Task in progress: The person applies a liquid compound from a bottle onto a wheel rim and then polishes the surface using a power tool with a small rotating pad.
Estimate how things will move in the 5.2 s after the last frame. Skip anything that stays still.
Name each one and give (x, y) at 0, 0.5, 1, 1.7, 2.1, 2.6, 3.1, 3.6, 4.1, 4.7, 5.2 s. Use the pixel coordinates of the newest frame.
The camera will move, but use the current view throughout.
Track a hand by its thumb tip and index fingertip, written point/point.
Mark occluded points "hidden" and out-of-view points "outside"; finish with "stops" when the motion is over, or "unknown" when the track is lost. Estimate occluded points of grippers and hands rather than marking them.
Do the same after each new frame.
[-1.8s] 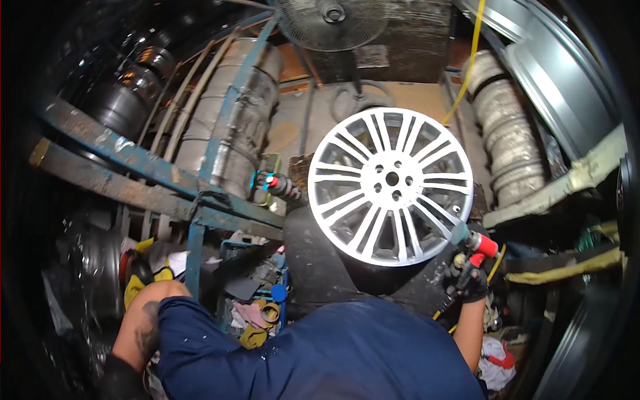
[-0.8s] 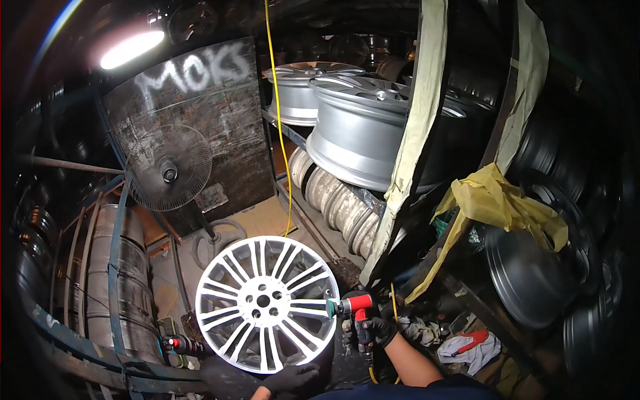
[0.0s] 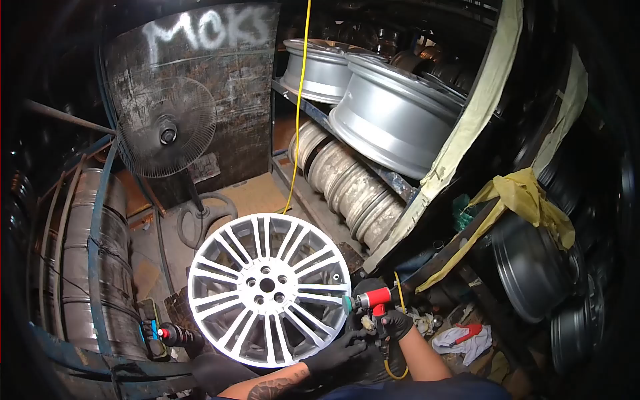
red pneumatic polisher with green pad: (373, 299) (363, 304) (358, 299) (361, 299) (365, 298) (364, 297) (364, 298) (366, 294) (351, 300) (275, 313) (245, 333)
left hand: (364, 345)/(367, 332) (367, 344)/(363, 325) (359, 334)/(361, 321) (359, 335)/(352, 311) (360, 337)/(351, 312) (357, 339)/(350, 317) (359, 337)/(351, 311) (361, 333)/(354, 306) (357, 333)/(350, 320) (291, 322)/(307, 320) (263, 334)/(272, 330)
right hand: (379, 324)/(361, 314) (372, 330)/(355, 319) (368, 328)/(352, 316) (369, 319)/(354, 305) (367, 316)/(353, 301) (370, 318)/(356, 300) (373, 321)/(362, 301) (378, 316)/(359, 294) (353, 323)/(339, 310) (289, 332)/(288, 327) (247, 349)/(248, 337)

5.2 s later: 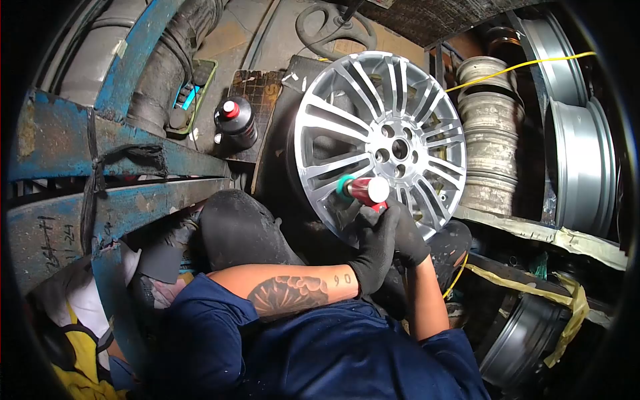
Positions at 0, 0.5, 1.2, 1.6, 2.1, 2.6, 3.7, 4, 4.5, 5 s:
red pneumatic polisher with green pad: (366, 190) (338, 201) (357, 193) (389, 177) (343, 195) (344, 199) (341, 198) (349, 197) stops
left hand: (393, 210)/(391, 208) (375, 213)/(376, 208) (380, 217)/(377, 213) (413, 202)/(407, 208) (370, 216)/(370, 213) (369, 222)/(370, 216) (369, 217)/(367, 213) (369, 218)/(374, 217) (366, 217)/(365, 212) (368, 216)/(363, 210)
right hand: (363, 215)/(364, 196) (342, 225)/(346, 205) (352, 216)/(357, 199) (381, 195)/(383, 192) (338, 220)/(344, 200) (341, 222)/(348, 204) (343, 222)/(346, 201) (347, 221)/(352, 200) stops

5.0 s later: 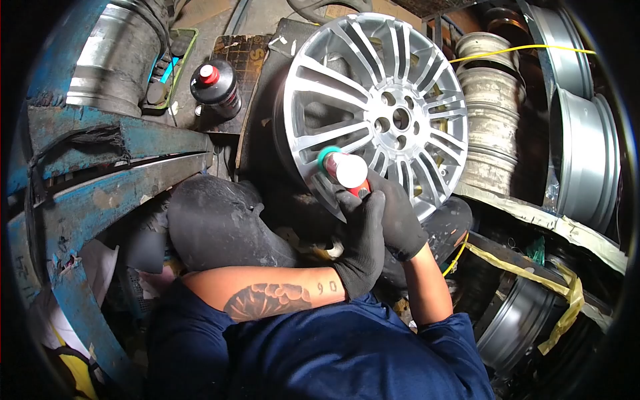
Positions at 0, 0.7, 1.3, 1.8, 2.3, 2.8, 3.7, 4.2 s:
red pneumatic polisher with green pad: (346, 169) (352, 167) (351, 166) (362, 160) (387, 146) (404, 133) (356, 178) (361, 167)
left hand: (370, 194)/(363, 186) (379, 190)/(374, 186) (388, 191)/(372, 184) (394, 187)/(383, 181) (419, 178)/(411, 182) (445, 178)/(398, 174) (408, 223)/(392, 199) (408, 215)/(385, 193)
right hand: (345, 198)/(350, 173) (351, 192)/(359, 174) (352, 194)/(356, 178) (359, 186)/(364, 173) (381, 168)/(387, 159) (403, 160)/(397, 143) (354, 205)/(356, 180) (357, 191)/(360, 173)

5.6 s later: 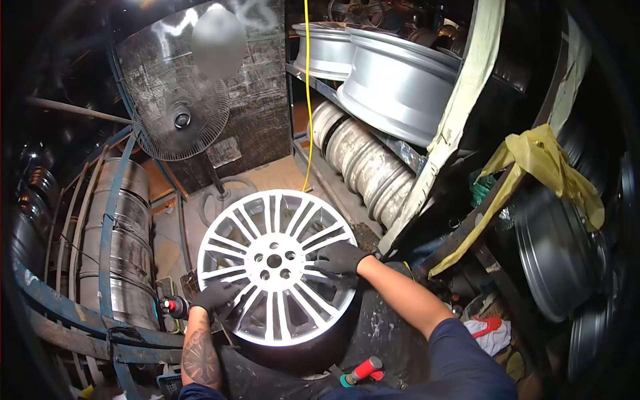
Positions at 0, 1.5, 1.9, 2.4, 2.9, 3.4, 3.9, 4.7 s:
black compound bottle with red cap: (178, 307) (185, 312) (188, 317) (180, 308) (160, 268) (195, 245) (198, 256) (194, 248)
left hand: (239, 288)/(234, 291) (174, 284)/(169, 282) (191, 316)/(189, 311) (169, 296)/(177, 301) (149, 271)/(164, 253) (201, 240)/(210, 229) (196, 237)/(213, 231) (176, 249)/(177, 240)
right hand: (316, 265)/(322, 262) (305, 256)/(307, 246) (304, 257)/(308, 248) (299, 253)/(305, 250) (279, 261)/(273, 247) (260, 262)/(260, 244) (258, 266)/(258, 249) (268, 268)/(253, 265)

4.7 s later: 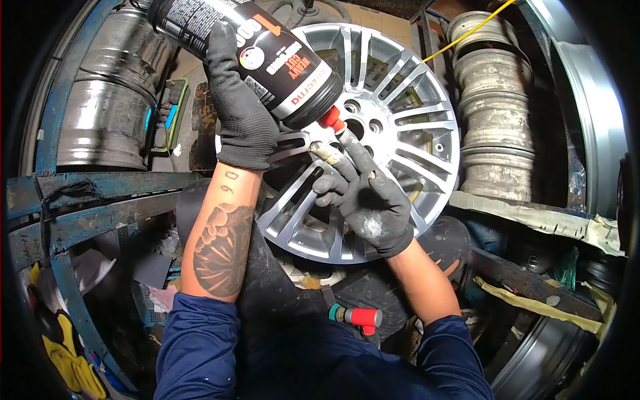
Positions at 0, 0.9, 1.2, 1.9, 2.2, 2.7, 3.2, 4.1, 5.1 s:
black compound bottle with red cap: (258, 55) (244, 60) (240, 64) (239, 65) (192, 102) (149, 136) (137, 140) (159, 143) (140, 149)
left hand: (205, 46)/(216, 30) (198, 44)/(228, 36) (196, 45)/(229, 33) (191, 40)/(224, 33) (146, 60)/(180, 56) (112, 125)/(148, 107) (107, 137)/(139, 114) (120, 130)/(158, 112) (99, 116)/(127, 100)
right hand: (379, 173)/(339, 135) (318, 190)/(317, 156) (318, 186)/(318, 154) (315, 196)/(317, 164) (301, 214)/(297, 178) (264, 238)/(251, 207) (262, 252)/(252, 224) (293, 244)/(285, 205) (293, 201)/(289, 176)

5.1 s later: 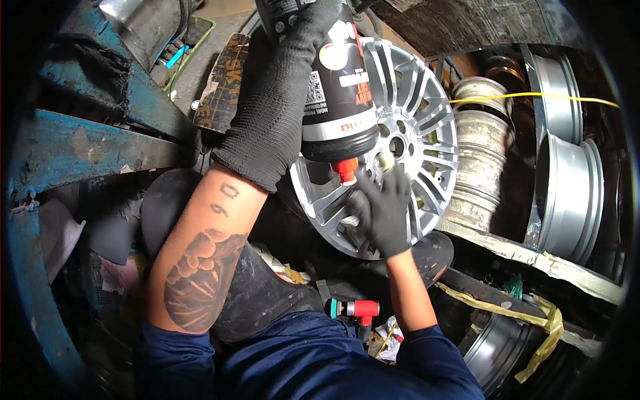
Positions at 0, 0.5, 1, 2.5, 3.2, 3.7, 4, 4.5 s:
black compound bottle with red cap: (325, 75) (331, 64) (320, 61) (300, 70) (304, 69) (305, 69) (298, 72) (302, 66)
left hand: outside/(346, 7) (339, 11)/(339, 26) (314, 19)/(315, 27) (281, 9)/(314, 24) (280, 15)/(314, 31) (281, 8)/(312, 29) (264, 3)/(329, 19) outside/(322, 14)
right hand: (357, 195)/(358, 171) (397, 211)/(335, 180) (378, 204)/(356, 183) (367, 202)/(358, 172) (367, 209)/(360, 177) (358, 205)/(352, 175) (310, 225)/(310, 187) (293, 234)/(299, 193)

